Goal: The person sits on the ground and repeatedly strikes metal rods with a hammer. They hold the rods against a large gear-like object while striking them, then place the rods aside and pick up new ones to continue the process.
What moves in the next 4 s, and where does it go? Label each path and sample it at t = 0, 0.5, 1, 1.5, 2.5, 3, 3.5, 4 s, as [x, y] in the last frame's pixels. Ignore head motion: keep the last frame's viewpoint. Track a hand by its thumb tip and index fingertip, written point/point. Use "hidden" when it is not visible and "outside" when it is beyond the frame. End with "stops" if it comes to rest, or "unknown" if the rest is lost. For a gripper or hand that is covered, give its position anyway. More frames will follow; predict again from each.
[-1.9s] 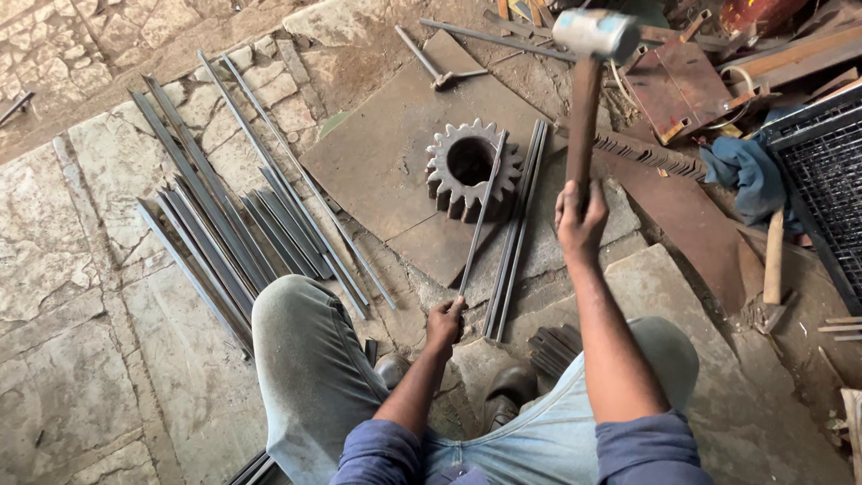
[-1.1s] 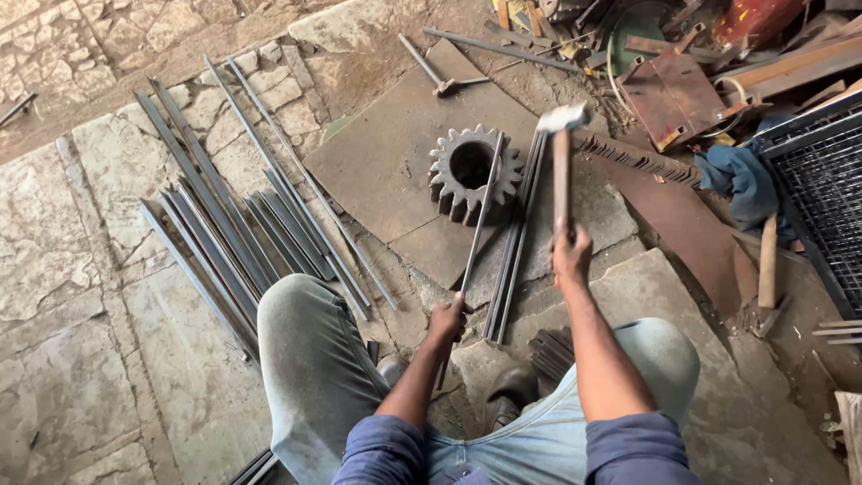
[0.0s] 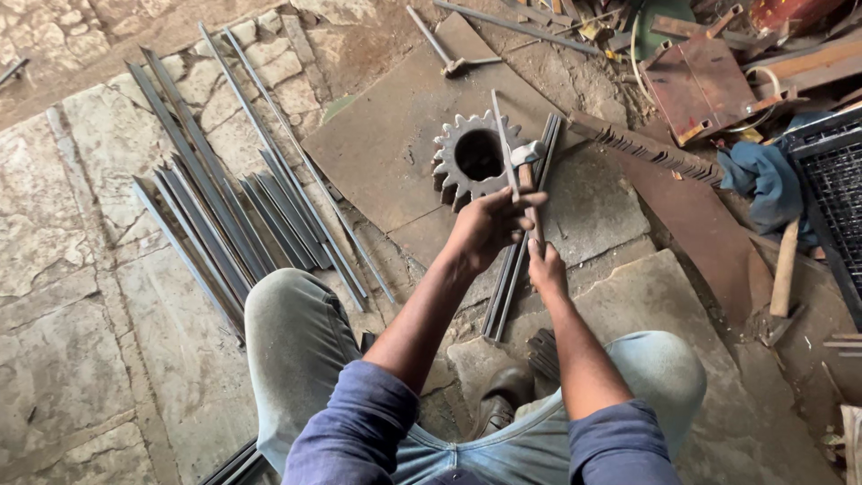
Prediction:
wooden-handled hammer with blue and silver head: [529, 199] [531, 208] [533, 207] [584, 171] [539, 196] [539, 213] [542, 212] [578, 147]
thin steel rod: [505, 145] [511, 122] [499, 159] [519, 127] [497, 169] [536, 123] [522, 147] [479, 232]
left hand: [505, 189]/[530, 190] [515, 153]/[537, 166] [496, 202]/[509, 213] [485, 216]/[488, 230] [477, 241]/[484, 257] [535, 155]/[555, 170] [518, 158]/[536, 172] [465, 286]/[465, 307]
right hand: [532, 240]/[534, 251] [531, 239]/[538, 245] [520, 261]/[527, 262] [568, 230]/[556, 216] [540, 235]/[541, 251] [541, 239]/[538, 260] [546, 238]/[537, 266] [570, 210]/[553, 225]

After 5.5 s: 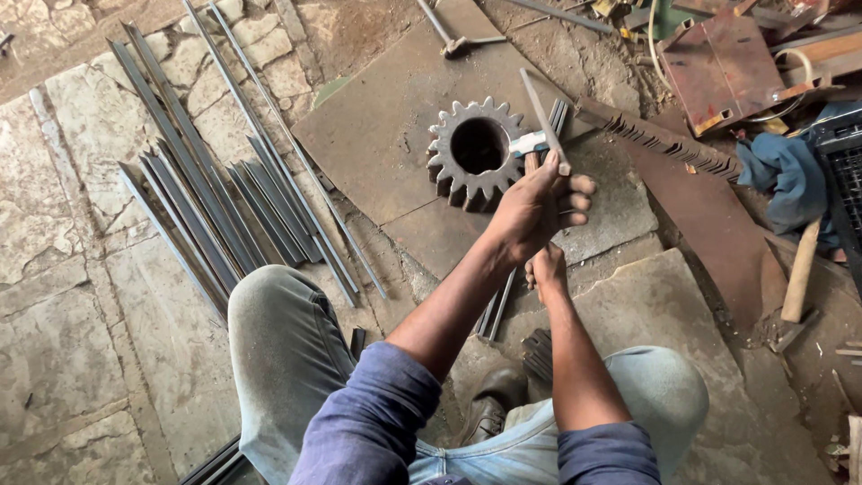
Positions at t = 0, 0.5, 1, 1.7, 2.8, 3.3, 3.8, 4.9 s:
wooden-handled hammer with blue and silver head: [535, 182] [535, 187] [580, 162] [522, 210] hidden [599, 252] [604, 251] [584, 245]
thin steel rod: [543, 119] [541, 118] [498, 150] [459, 141] outside hidden hidden hidden
left hand: [550, 158]/[569, 171] [544, 154]/[569, 160] [479, 235]/[479, 249] [455, 231]/[460, 243] outside [136, 353]/[140, 353] [510, 316]/[491, 312] [531, 293]/[528, 272]
right hand: [541, 233]/[530, 253] [541, 232]/[531, 255] [566, 231]/[554, 237] [519, 250]/[540, 268] [502, 235]/[498, 251] [606, 228]/[602, 242] [619, 228]/[607, 237] [596, 224]/[586, 233]

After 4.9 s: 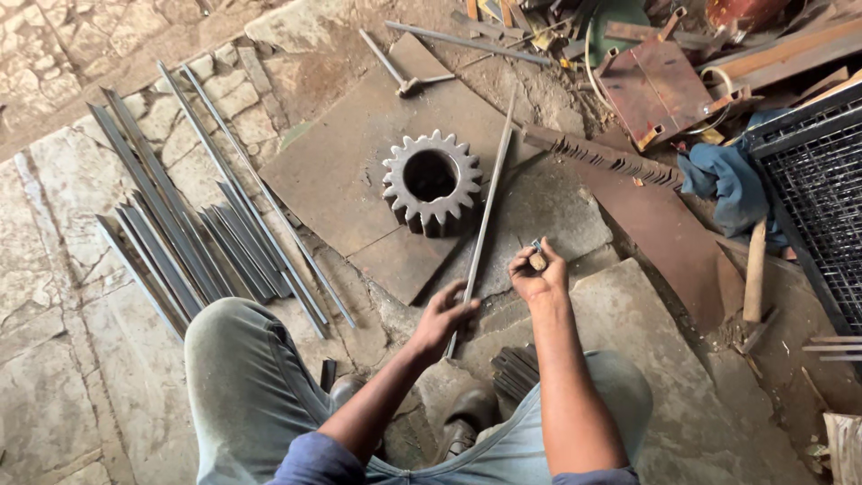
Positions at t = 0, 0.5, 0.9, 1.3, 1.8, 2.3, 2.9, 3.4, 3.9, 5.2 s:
wooden-handled hammer with blue and silver head: [536, 257] [537, 257] [538, 246] [576, 175] [552, 198] [530, 177] [502, 216] [503, 221] [512, 195] [496, 224]
thin steel rod: [485, 222] [488, 149] [491, 126] [464, 174] [482, 131] [469, 171] [457, 169] [472, 115] [458, 182] [474, 153]
left hand: [476, 302]/[476, 283] [488, 189]/[513, 191] [502, 157]/[518, 170] [456, 219]/[466, 232] [454, 226]/[457, 242] [441, 258]/[446, 266] [448, 215]/[455, 230] [473, 136]/[490, 159] [445, 247]/[449, 267] [474, 183]/[497, 186]
right hand: [545, 237]/[536, 246] [539, 233]/[527, 241] [527, 240]/[526, 242] [510, 239]/[524, 228] [522, 242]/[519, 230] [518, 230]/[515, 229] [507, 247]/[510, 261] [506, 249]/[511, 262] [520, 231]/[504, 255] [496, 251]/[504, 266]

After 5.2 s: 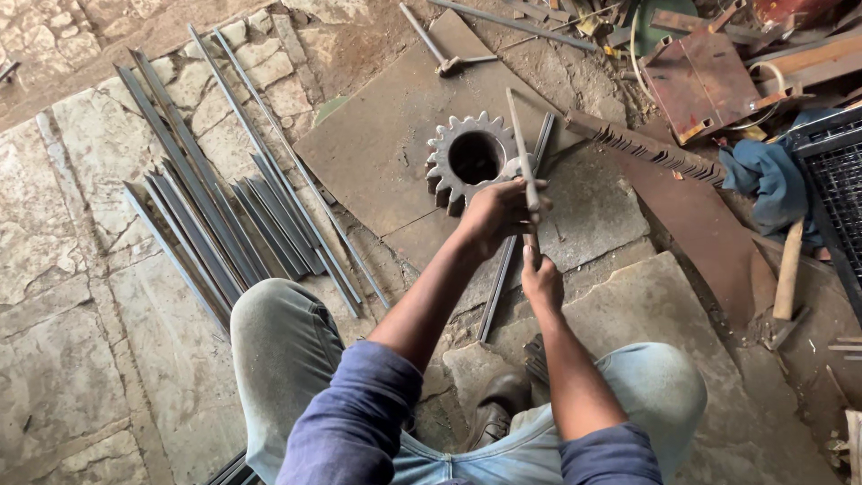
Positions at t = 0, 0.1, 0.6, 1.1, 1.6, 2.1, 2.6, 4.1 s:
wooden-handled hammer with blue and silver head: [527, 220] [527, 221] [525, 215] [543, 202] [540, 172] [529, 204] [528, 213] [536, 189]
thin steel rod: [521, 151] [529, 142] [531, 126] [489, 174] [477, 211] [484, 191] [524, 133] [487, 173]
left hand: [520, 182]/[543, 186] [528, 173]/[553, 175] [534, 146]/[557, 174] [476, 235]/[480, 246] [454, 300]/[449, 297] [477, 245]/[484, 256] [525, 164]/[550, 170] [460, 265]/[462, 276]
right hand: [526, 247]/[532, 262] [526, 248]/[531, 262] [524, 250]/[527, 264] [551, 233]/[530, 260] [539, 214]/[541, 223] [528, 244]/[543, 258] [519, 255]/[536, 264] [532, 248]/[544, 246]

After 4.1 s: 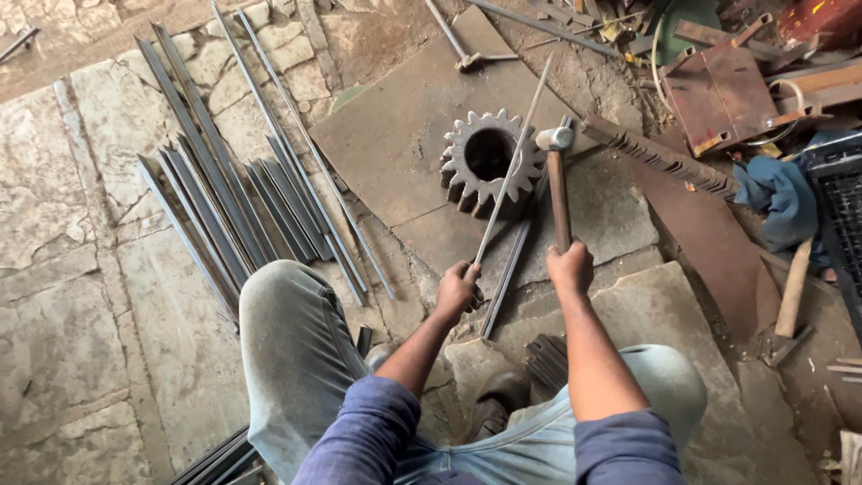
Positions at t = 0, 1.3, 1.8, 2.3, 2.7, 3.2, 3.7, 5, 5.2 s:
wooden-handled hammer with blue and silver head: [558, 191] [555, 203] [587, 171] [578, 197] [583, 163] [567, 203] [562, 214] [603, 164] [589, 167]
thin steel rod: [510, 172] [536, 139] [517, 158] [503, 151] [521, 147] [519, 151] [563, 107] [521, 151] [527, 156]
left hand: [478, 263]/[478, 274] [533, 169]/[549, 185] [490, 256]/[491, 270] [479, 250]/[481, 262] [481, 244]/[478, 251] [509, 219]/[517, 237] [560, 141]/[587, 148] [500, 226]/[507, 244] [497, 241]/[506, 258]
right hand: [550, 250]/[562, 249] [538, 251]/[547, 259] [562, 219]/[561, 229] [560, 238]/[565, 253] [567, 212]/[587, 195] [564, 250]/[577, 239] [559, 255]/[571, 254] [594, 216]/[585, 221] [577, 218]/[571, 227]

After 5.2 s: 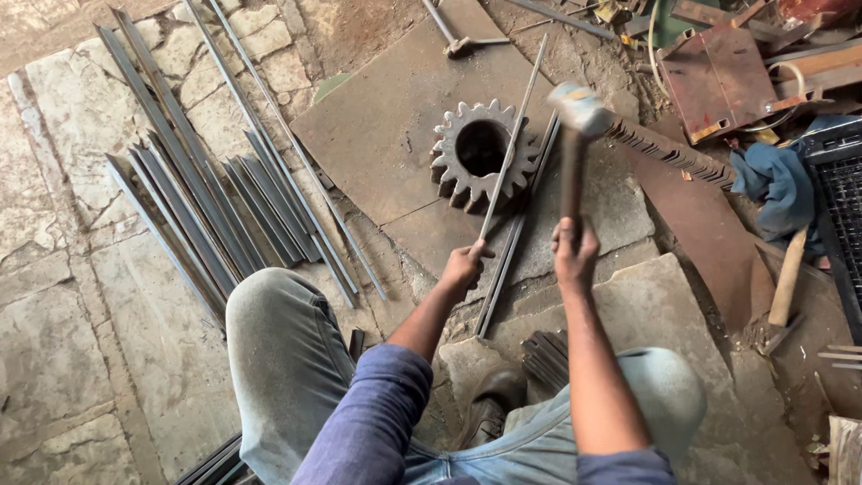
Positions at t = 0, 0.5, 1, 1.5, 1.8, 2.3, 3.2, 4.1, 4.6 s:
wooden-handled hammer with blue and silver head: [574, 164] [580, 145] [537, 171] [530, 186] hidden hidden [568, 239] [564, 236] [563, 232]
thin steel rod: [510, 152] [491, 204] [477, 226] [325, 165] [41, 381] outside hidden hidden hidden
thin steel rod: hidden hidden hidden hidden hidden hidden hidden [523, 215] [534, 162]
left hand: [482, 241]/[492, 257] [468, 283]/[475, 305] [458, 301]/[457, 336] [346, 223]/[367, 266] [95, 368]/[138, 371] outside [494, 291]/[474, 288] [505, 305]/[500, 287] [544, 212]/[546, 211]
right hand: [563, 219]/[557, 227] [574, 204]/[568, 219] [533, 212]/[541, 219] [524, 224]/[536, 238] [513, 209]/[524, 229] [525, 203]/[511, 221] [582, 214]/[571, 224] [577, 213]/[565, 222] [574, 210]/[566, 217]

